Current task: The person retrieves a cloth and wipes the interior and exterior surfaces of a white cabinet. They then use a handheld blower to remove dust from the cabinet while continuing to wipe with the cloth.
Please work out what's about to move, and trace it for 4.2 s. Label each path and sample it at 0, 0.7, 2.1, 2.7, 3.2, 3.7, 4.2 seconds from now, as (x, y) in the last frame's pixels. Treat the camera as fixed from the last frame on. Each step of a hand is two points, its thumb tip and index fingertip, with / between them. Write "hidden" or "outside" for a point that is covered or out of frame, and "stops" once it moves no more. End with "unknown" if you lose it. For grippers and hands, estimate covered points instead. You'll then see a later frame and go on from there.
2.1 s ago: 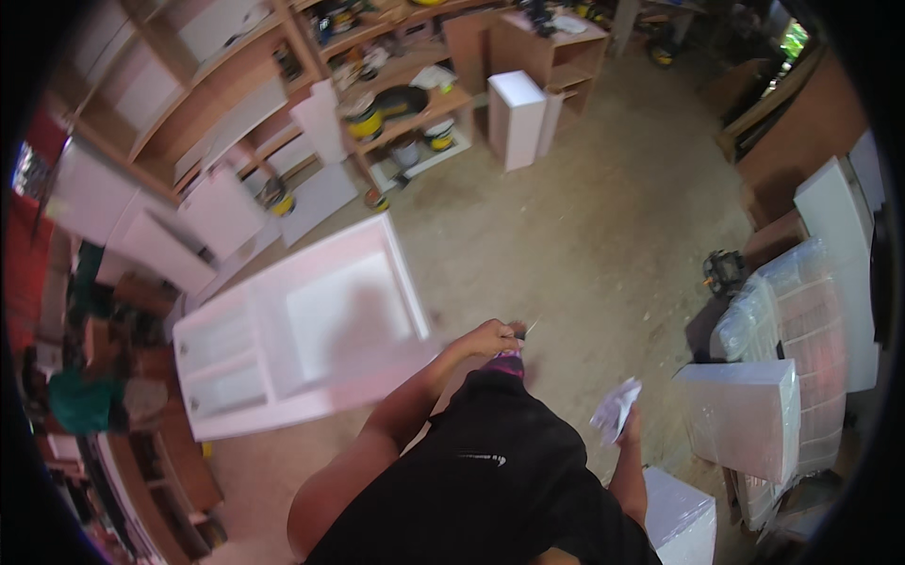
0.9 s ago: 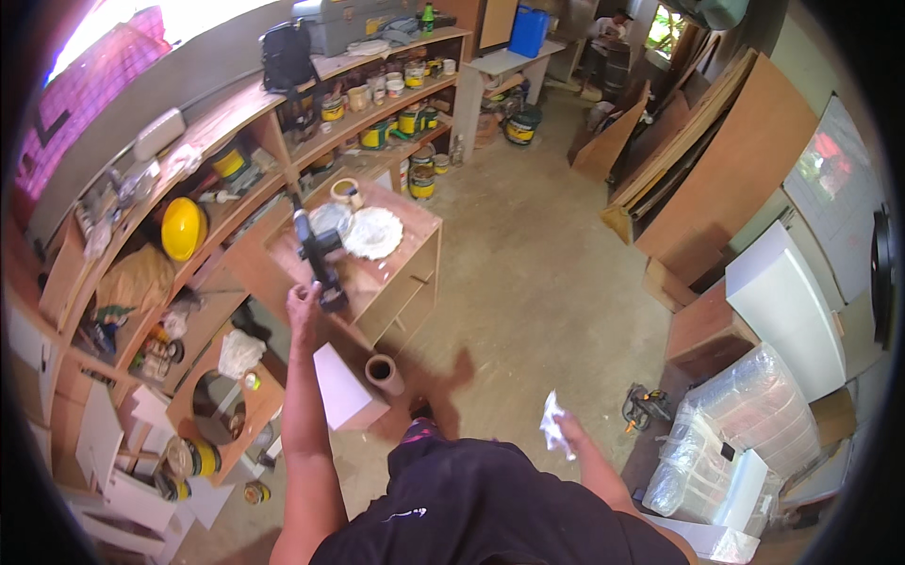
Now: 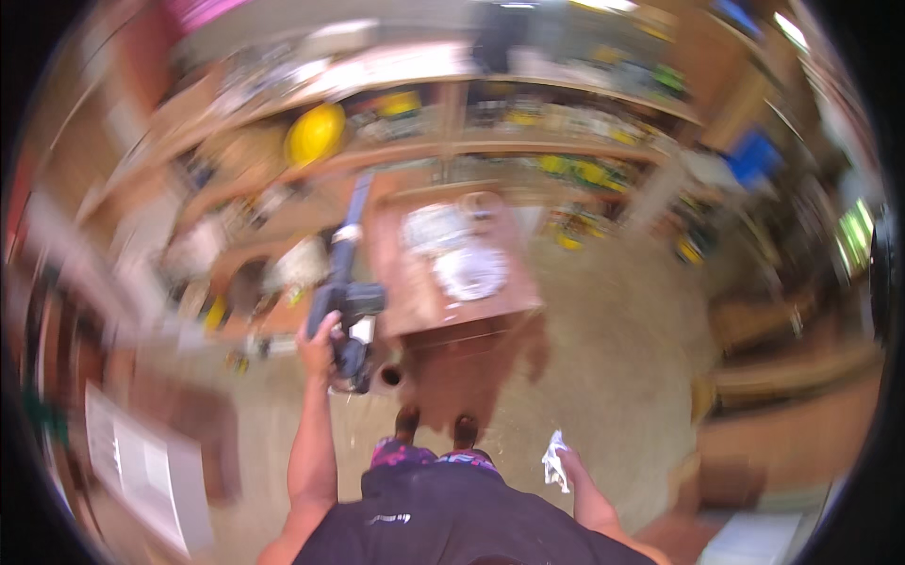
white cloth: (556, 462) (400, 458) hidden (148, 455) (184, 451) (149, 422) (149, 428)
black cordless blower: (346, 294) outside (139, 522) (132, 532) (140, 527) (150, 514) (139, 503)
left hand: (333, 313)/(331, 314) outside (137, 516)/(145, 526) (135, 543)/(140, 547) (137, 538)/(143, 546) (142, 526)/(150, 533) (129, 510)/(136, 516)
right hand: (555, 450)/(551, 449) (389, 454)/(391, 454) (249, 418)/(256, 416) (151, 454)/(144, 451) (191, 459)/(192, 451) (153, 427)/(153, 425) (150, 431)/(152, 430)

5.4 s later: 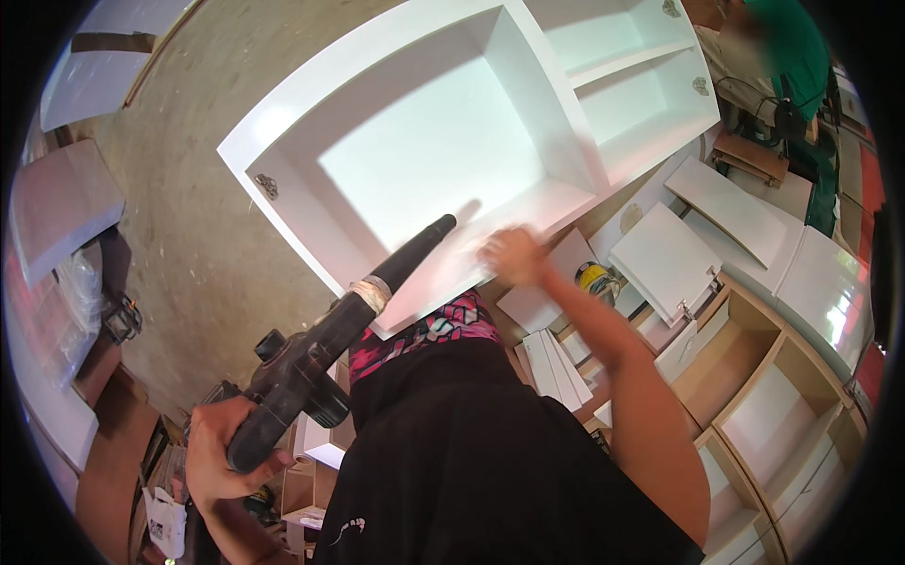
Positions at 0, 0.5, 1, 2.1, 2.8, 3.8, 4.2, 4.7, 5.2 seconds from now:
white cloth: (495, 251) (521, 236) (545, 226) (552, 211) (547, 236) (521, 238) (510, 243) (506, 247) (523, 239)
black cordless blower: (314, 356) (351, 349) (364, 340) (365, 350) (365, 365) (378, 351) (372, 355) stops
left hand: (289, 461)/(257, 433) (317, 461)/(284, 428) (327, 457)/(298, 425) (338, 451)/(315, 422) (337, 464)/(315, 434) (344, 462)/(321, 431) (340, 461)/(313, 435) (344, 462)/(320, 435) (347, 460)/(323, 433)
right hand: (488, 264)/(484, 251) (515, 250)/(510, 241) (525, 242)/(526, 232) (542, 238)/(540, 227) (542, 241)/(537, 229) (512, 249)/(507, 236) (502, 255)/(497, 241) (498, 261)/(493, 247) (517, 247)/(513, 235)

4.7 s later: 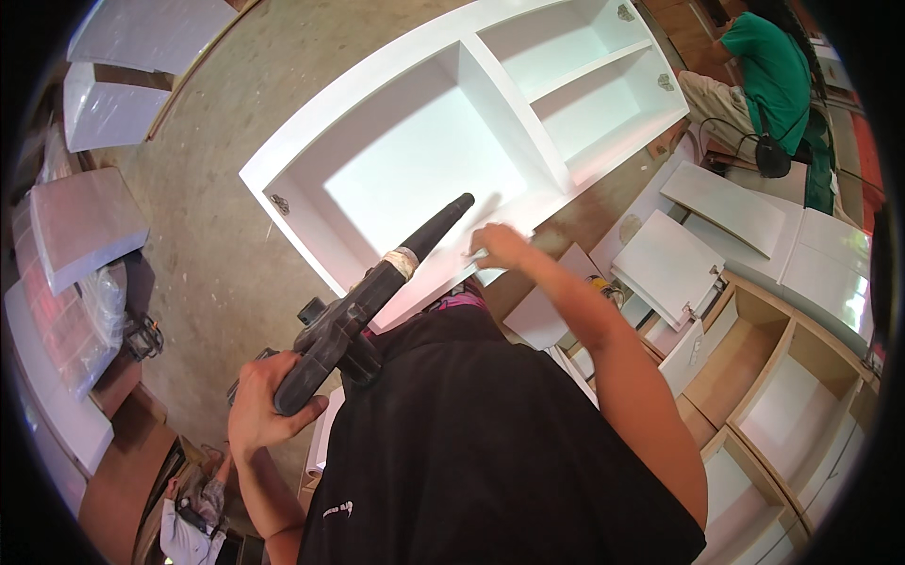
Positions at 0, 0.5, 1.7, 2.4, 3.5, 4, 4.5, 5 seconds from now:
white cloth: (488, 251) (503, 243) (529, 222) (491, 250) (480, 252) (519, 224) (506, 240) (513, 234)
left hand: (320, 407)/(303, 381) (322, 404)/(305, 379) (328, 406)/(311, 380) (326, 404)/(308, 377) (329, 392)/(317, 364) (322, 380)/(308, 360) (303, 377)/(291, 352) (303, 380)/(293, 353)
right hand: (481, 264)/(476, 252) (497, 251)/(493, 240) (518, 234)/(515, 224) (487, 258)/(481, 248) (486, 253)/(482, 244) (512, 228)/(527, 228) (501, 240)/(507, 240) (509, 234)/(516, 231)

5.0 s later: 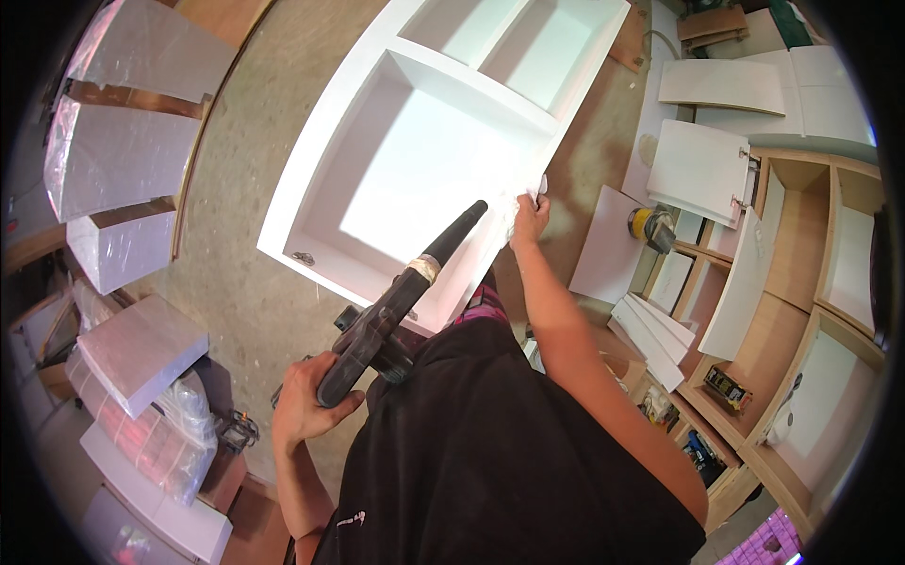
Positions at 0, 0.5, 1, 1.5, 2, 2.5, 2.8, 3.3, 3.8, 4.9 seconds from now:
white cloth: (526, 198) (524, 197) (560, 147) (522, 181) (451, 301) (459, 290) (482, 256) (439, 251) (334, 227) (382, 160)
black cordless blower: (379, 326) (377, 325) (380, 325) (364, 357) (327, 391) (317, 348) (358, 355) (408, 370) (395, 361) (388, 333)
left hand: (358, 399)/(342, 377) (356, 397)/(342, 380) (365, 396)/(348, 382) (352, 424)/(332, 410) (333, 455)/(310, 450) (356, 396)/(327, 388) (398, 394)/(373, 404) (438, 434)/(432, 438) (411, 413)/(410, 422) (407, 386)/(401, 395)
right hand: (521, 198)/(528, 194) (522, 195)/(533, 193) (555, 141)/(568, 146) (519, 191)/(519, 183) (451, 295)/(453, 303) (456, 301)/(451, 296) (480, 265)/(473, 273) (450, 273)/(439, 276) (332, 237)/(316, 234) (361, 177)/(364, 160)

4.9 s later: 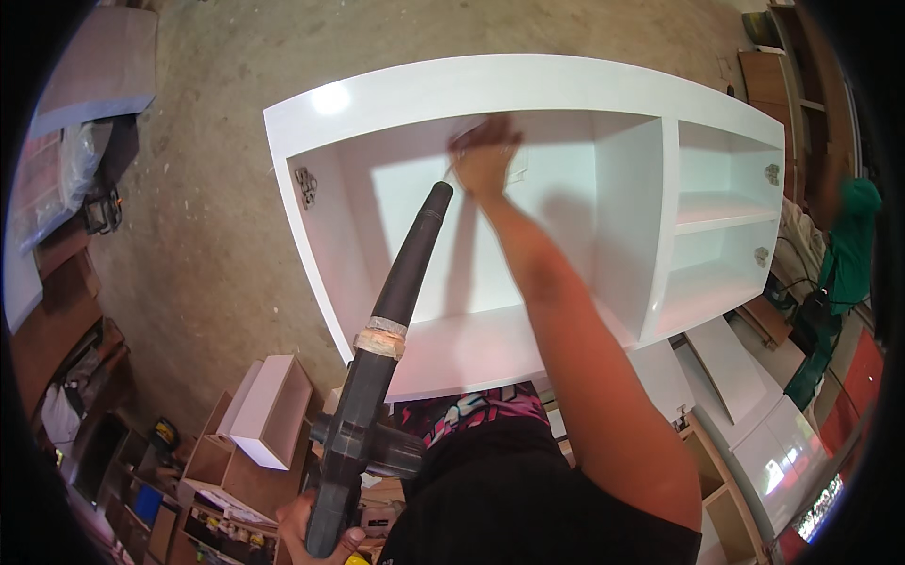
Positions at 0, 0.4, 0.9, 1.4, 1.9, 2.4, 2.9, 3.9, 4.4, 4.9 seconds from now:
white cloth: (488, 153) (540, 190) (396, 318) (357, 265) (327, 208) (556, 132) (613, 262) (619, 278) (588, 293) (442, 343)
black cordless blower: (353, 421) (359, 424) (309, 483) (286, 533) (280, 563) (334, 508) (439, 482) (433, 501) (423, 479) (349, 527)
left hand: (360, 529)/(332, 510) (364, 534)/(336, 510) outside/(304, 564) outside outside outside outside/(387, 560) outside outside/(375, 545) outside
right hand: (452, 143)/(472, 129) (518, 211)/(527, 180) (384, 289)/(375, 296) (352, 254)/(355, 240) (325, 215)/(327, 204) (546, 124)/(548, 117) (610, 299)/(602, 283) (618, 302)/(616, 297) (566, 307)/(575, 291) (431, 342)/(426, 335)

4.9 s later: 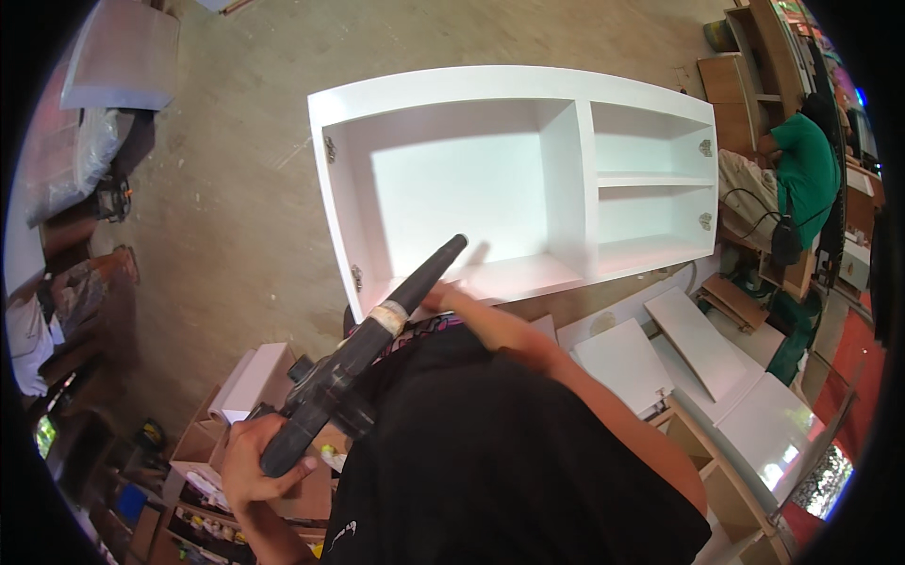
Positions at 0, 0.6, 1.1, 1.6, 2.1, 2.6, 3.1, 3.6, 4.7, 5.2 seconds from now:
white cloth: (424, 299) (436, 249) (338, 154) (378, 76) (372, 97) (362, 102) (346, 110) (383, 274) (349, 120) (316, 79)
black cordless blower: (339, 376) (166, 338) (131, 278) (109, 142) (130, 43) outside outside outside outside outside
left hand: (312, 466)/(289, 444) (147, 402)/(135, 380) (108, 339)/(101, 322) (68, 201)/(71, 192) (82, 78)/(91, 58) unknown
right hand: (414, 297)/(411, 295) (445, 237)/(444, 232) (342, 154)/(360, 150) (361, 79)/(386, 58) (358, 93)/(390, 86) (340, 100)/(370, 98) (323, 101)/(348, 116) (373, 270)/(374, 301) (330, 121)/(335, 133) (312, 98)/(315, 101)

